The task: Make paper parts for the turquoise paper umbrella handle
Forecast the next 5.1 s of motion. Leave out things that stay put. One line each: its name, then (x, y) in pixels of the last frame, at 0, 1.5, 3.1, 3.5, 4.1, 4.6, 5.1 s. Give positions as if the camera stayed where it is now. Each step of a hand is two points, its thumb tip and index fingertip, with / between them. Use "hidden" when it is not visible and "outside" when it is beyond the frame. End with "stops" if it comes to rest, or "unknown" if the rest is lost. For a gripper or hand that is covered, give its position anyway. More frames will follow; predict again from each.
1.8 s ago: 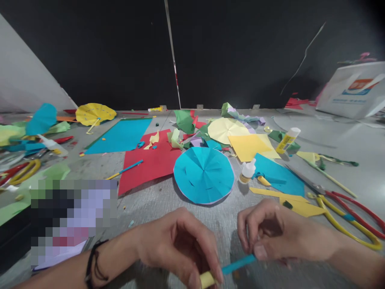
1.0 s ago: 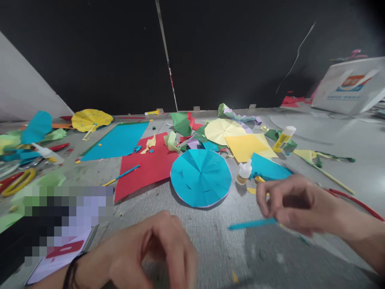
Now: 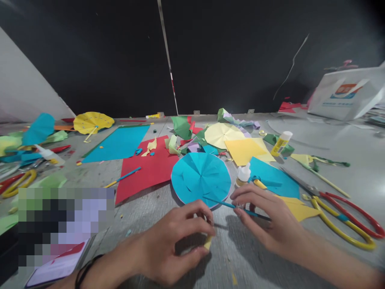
turquoise paper stick with short yellow tip: (238, 208) (226, 215) (232, 219) stops
small pale yellow paper roll: (208, 242) hidden (167, 203) stops
left hand: (205, 249)/(218, 242) (199, 214)/(208, 216) (207, 244)/(220, 242) (207, 244)/(218, 253) (199, 227)/(204, 221) (207, 226)/(216, 232) (199, 230)/(214, 234)
right hand: (238, 209)/(234, 211) (233, 217)/(227, 219) outside/(222, 236) (266, 278)/(224, 230) (259, 235)/(215, 216) (272, 261)/(217, 226) outside/(207, 267)

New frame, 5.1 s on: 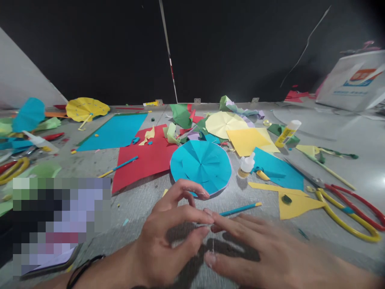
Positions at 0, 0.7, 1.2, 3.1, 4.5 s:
left hand: (198, 222)/(215, 227) (209, 233)/(210, 244) (201, 194)/(209, 210) unknown
right hand: outside/(206, 260) (229, 268)/(210, 245) (234, 242)/(219, 232) (242, 215)/(226, 205) (255, 286)/(229, 268)

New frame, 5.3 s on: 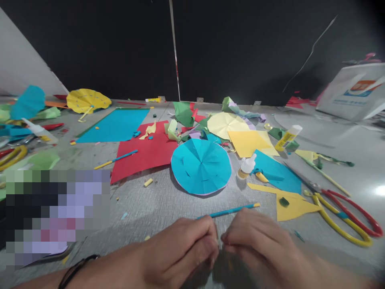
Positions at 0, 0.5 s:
left hand: (218, 238)/(210, 264) (230, 251)/(194, 256)
right hand: (235, 246)/(229, 249) (227, 220)/(215, 230)

